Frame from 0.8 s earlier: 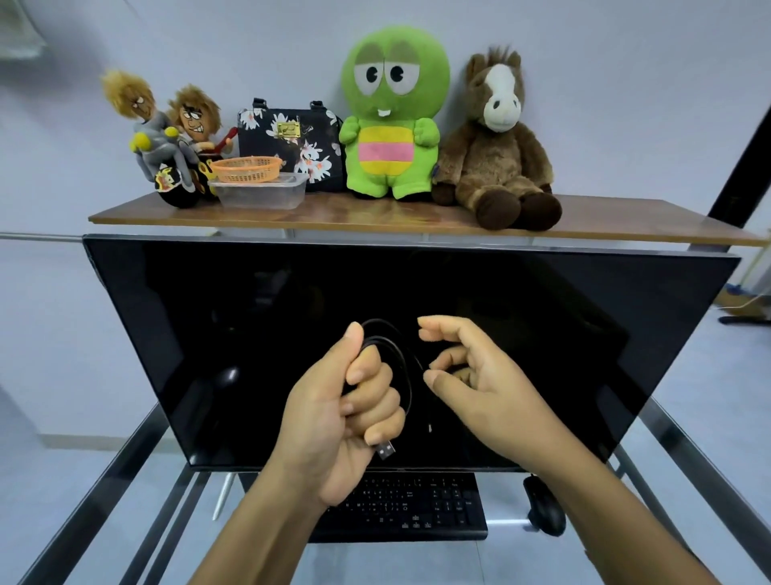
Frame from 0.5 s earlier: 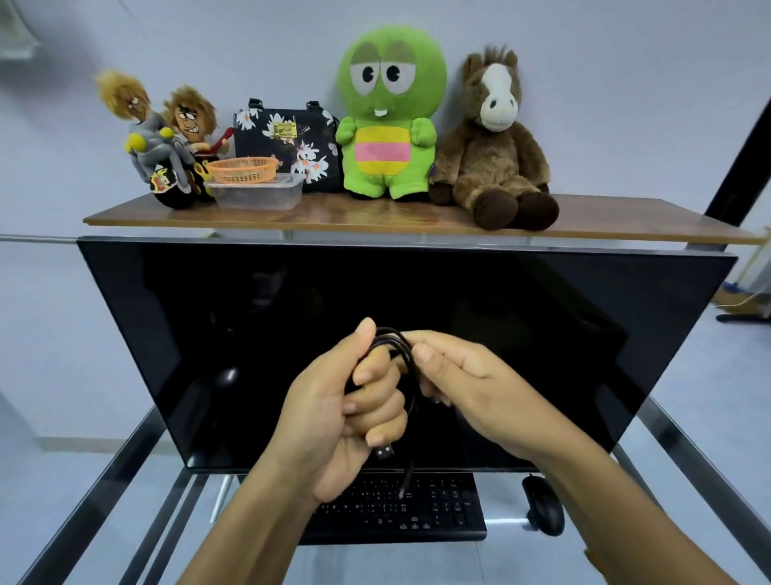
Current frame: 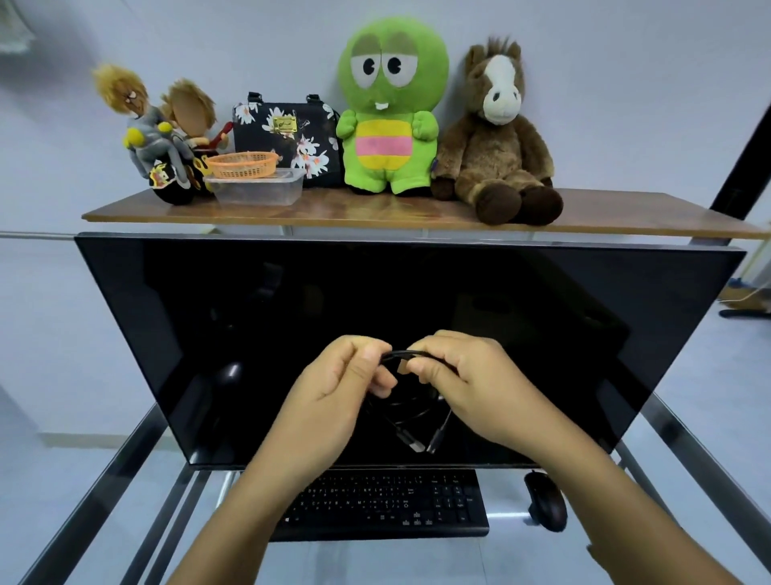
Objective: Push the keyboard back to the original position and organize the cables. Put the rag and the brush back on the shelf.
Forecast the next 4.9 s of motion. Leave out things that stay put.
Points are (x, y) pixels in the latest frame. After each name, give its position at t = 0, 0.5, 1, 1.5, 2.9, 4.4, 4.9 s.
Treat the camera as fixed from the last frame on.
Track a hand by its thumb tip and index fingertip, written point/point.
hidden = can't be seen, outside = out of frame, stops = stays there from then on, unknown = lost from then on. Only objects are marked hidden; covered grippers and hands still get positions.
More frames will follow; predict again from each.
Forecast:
black coiled USB cable: (407, 388) (423, 399) (521, 492) (512, 498) (515, 504) hidden hidden
dark red rag: hidden outside outside outside outside outside (657, 193)
small yellow-handled brush: hidden outside outside outside outside (768, 215) (606, 212)
left hand: (374, 351)/(399, 355) (402, 389)/(414, 400) (503, 497)/(508, 499) (497, 520)/(492, 523) (584, 534)/(566, 536) (747, 190)/(744, 206) (591, 196)/(597, 211)
right hand: (410, 359)/(396, 365) (452, 402)/(435, 429) (542, 488)/(538, 506) (531, 503)/(529, 504) (663, 531)/(654, 519) outside (653, 180)/(646, 180)

